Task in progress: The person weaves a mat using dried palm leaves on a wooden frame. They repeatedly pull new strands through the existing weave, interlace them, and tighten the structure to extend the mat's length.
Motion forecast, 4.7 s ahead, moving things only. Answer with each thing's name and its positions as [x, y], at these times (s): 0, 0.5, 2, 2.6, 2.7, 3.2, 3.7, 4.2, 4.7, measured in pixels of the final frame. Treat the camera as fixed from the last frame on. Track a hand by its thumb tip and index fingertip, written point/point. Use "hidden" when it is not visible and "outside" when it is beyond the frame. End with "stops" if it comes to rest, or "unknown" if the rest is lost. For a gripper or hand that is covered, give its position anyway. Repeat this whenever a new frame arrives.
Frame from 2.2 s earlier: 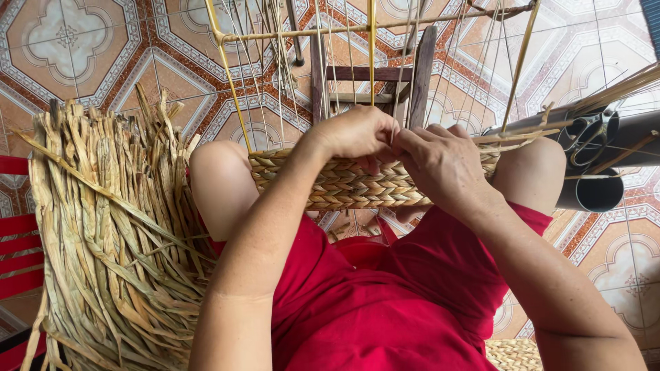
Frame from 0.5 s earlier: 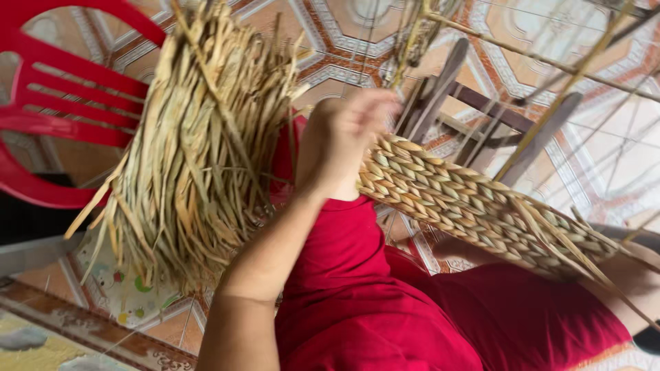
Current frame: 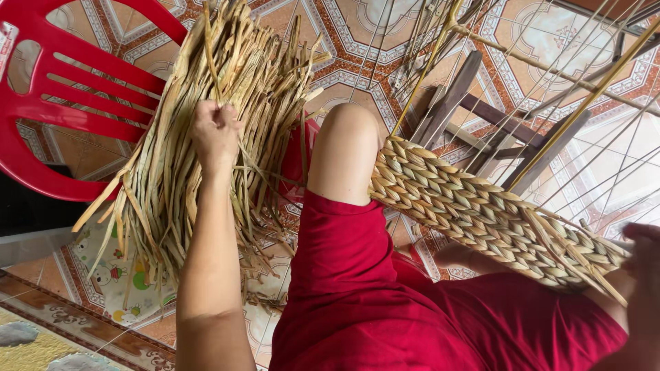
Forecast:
long dried palm leaf strand: [229, 129] [475, 252] [389, 160] outside outside outside [627, 327] outside outside
left hand: [234, 105]/[235, 108] [469, 260]/[463, 255] [545, 224]/[558, 210] [553, 222]/[558, 225] [549, 226]/[549, 225] [556, 218]/[558, 220] [574, 232]/[577, 231] [583, 221]/[587, 207] [577, 224]/[575, 218]

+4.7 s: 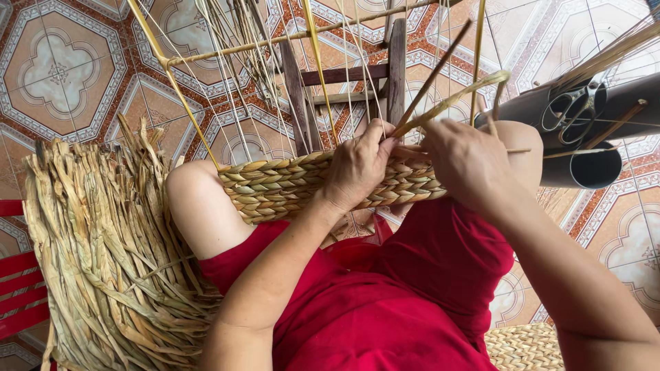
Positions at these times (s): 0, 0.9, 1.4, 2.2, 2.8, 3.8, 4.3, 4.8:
long dried palm leaf strand: [459, 97] [474, 105] [551, 157] [581, 114] [514, 86] [478, 149] [469, 72] [558, 128]
left hand: [394, 137]/[391, 133] [402, 134]/[401, 134] [413, 133]/[418, 133] [423, 140]/[417, 136] [416, 132]/[417, 128] [424, 143]/[432, 142] [421, 142]/[419, 130] [425, 139]/[424, 133]
right hand: [421, 143]/[415, 125] [497, 136]/[480, 132] [447, 155]/[444, 142] [459, 158]/[448, 146] [465, 134]/[452, 134] [477, 162]/[467, 148] [446, 123]/[441, 106] [550, 101]/[555, 99]

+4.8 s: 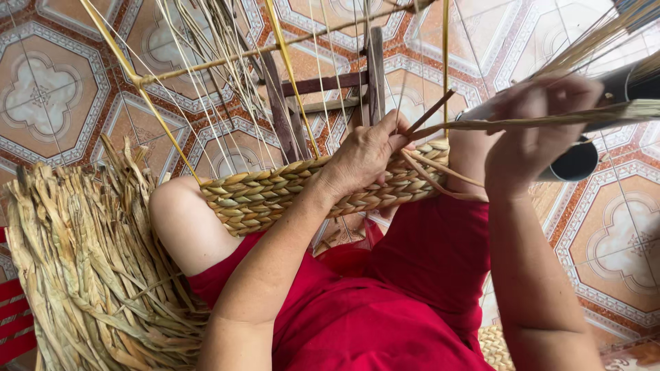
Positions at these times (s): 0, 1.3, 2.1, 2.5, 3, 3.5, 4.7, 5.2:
long dried palm leaf strand: [536, 122] [490, 100] [491, 121] [490, 114] [568, 109] [568, 108] [437, 48] [442, 38]
left hand: [409, 139]/[408, 134] [407, 121]/[401, 121] [426, 140]/[424, 138] [423, 133]/[418, 128] [417, 132]/[420, 125] [432, 124]/[433, 125] [439, 139]/[429, 136] [434, 123]/[439, 123]
right hand: [526, 96]/[531, 94] [455, 155]/[460, 142] [465, 132]/[465, 123] [452, 164]/[456, 161] [471, 106]/[466, 109] [449, 148]/[455, 136] [438, 108]/[439, 83] [450, 110]/[443, 102]

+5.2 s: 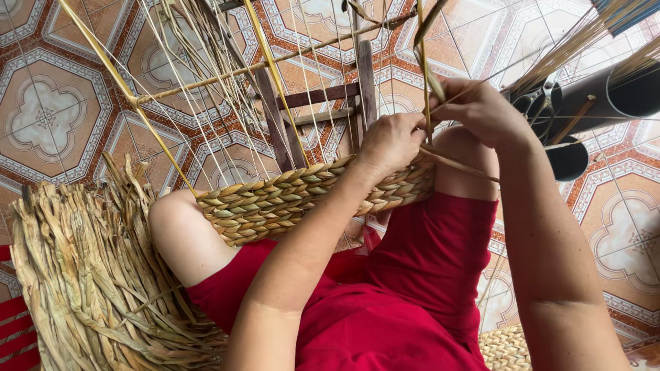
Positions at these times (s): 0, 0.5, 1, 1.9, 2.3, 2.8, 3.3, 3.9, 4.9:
long dried palm leaf strand: [423, 46] [455, 70] [546, 133] [465, 56] [437, 77] [435, 74] [364, 106] [323, 77] [324, 77]
left hand: [421, 128]/[425, 127] [433, 129]/[436, 113] [442, 135]/[447, 128] [430, 124]/[424, 125] [409, 125]/[414, 119] [422, 115]/[407, 102] [409, 160]/[417, 150] [403, 123]/[391, 126] [377, 88]/[400, 86]
right hand: [435, 115]/[428, 108] [487, 108]/[484, 96] [533, 121]/[531, 106] [448, 137]/[444, 129] [432, 131]/[435, 118] [443, 142]/[439, 103] [430, 144]/[417, 126] [412, 135]/[410, 119] [406, 124]/[411, 109]

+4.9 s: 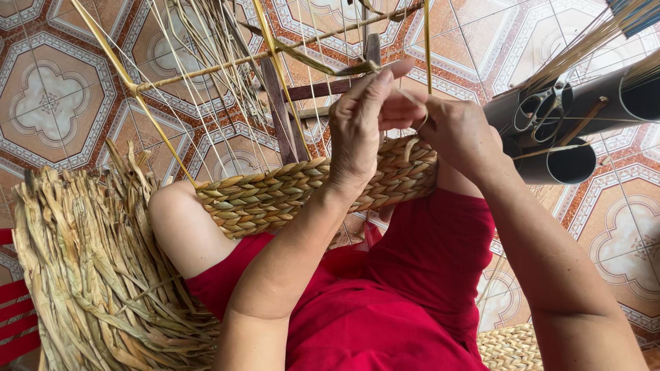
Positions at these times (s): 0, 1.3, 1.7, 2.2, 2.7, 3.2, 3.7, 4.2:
long dried palm leaf strand: [330, 70] [352, 170] [352, 170] [352, 170] [352, 170] [352, 170] [352, 170] [305, 196]
long dried palm leaf strand: hidden hidden [77, 279] outside [234, 179] [245, 200] [259, 222] [257, 222]
left hand: [386, 82]/[409, 81] [222, 205]/[209, 203] [77, 227]/[69, 235] outside [315, 182]/[310, 169] [400, 143]/[404, 129] [412, 151]/[406, 151] [417, 146]/[407, 145]
right hand: [412, 120]/[418, 106] [440, 117]/[446, 103] [483, 113]/[486, 103] [489, 118]/[491, 105] [389, 177]/[389, 144] [440, 132]/[441, 114] [436, 153]/[444, 148] [426, 153]/[432, 147]

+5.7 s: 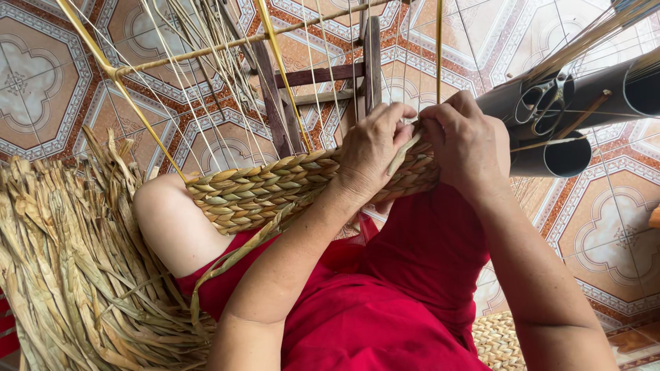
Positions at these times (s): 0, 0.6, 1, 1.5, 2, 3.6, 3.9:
long dried palm leaf strand: [299, 203] [297, 207] [296, 205] [291, 208] [287, 211] [378, 168] [378, 168]
long dried palm leaf strand: [270, 229] [268, 232] [268, 230] [226, 266] [247, 248] [335, 199] [335, 199]
long dried palm leaf strand: hidden hidden hidden hidden hidden [70, 256] [40, 255]
left hand: [413, 127]/[409, 116] [413, 127]/[408, 120] [426, 149]/[408, 123] [393, 129]/[399, 126] [412, 106]/[407, 106] [81, 214]/[66, 223] [24, 215]/[20, 215]
right hand: [426, 124]/[427, 117] [425, 126]/[422, 113] [421, 109]/[428, 102] [414, 132]/[413, 117] [417, 114]/[416, 104] [495, 94]/[483, 93] [484, 90]/[470, 91]

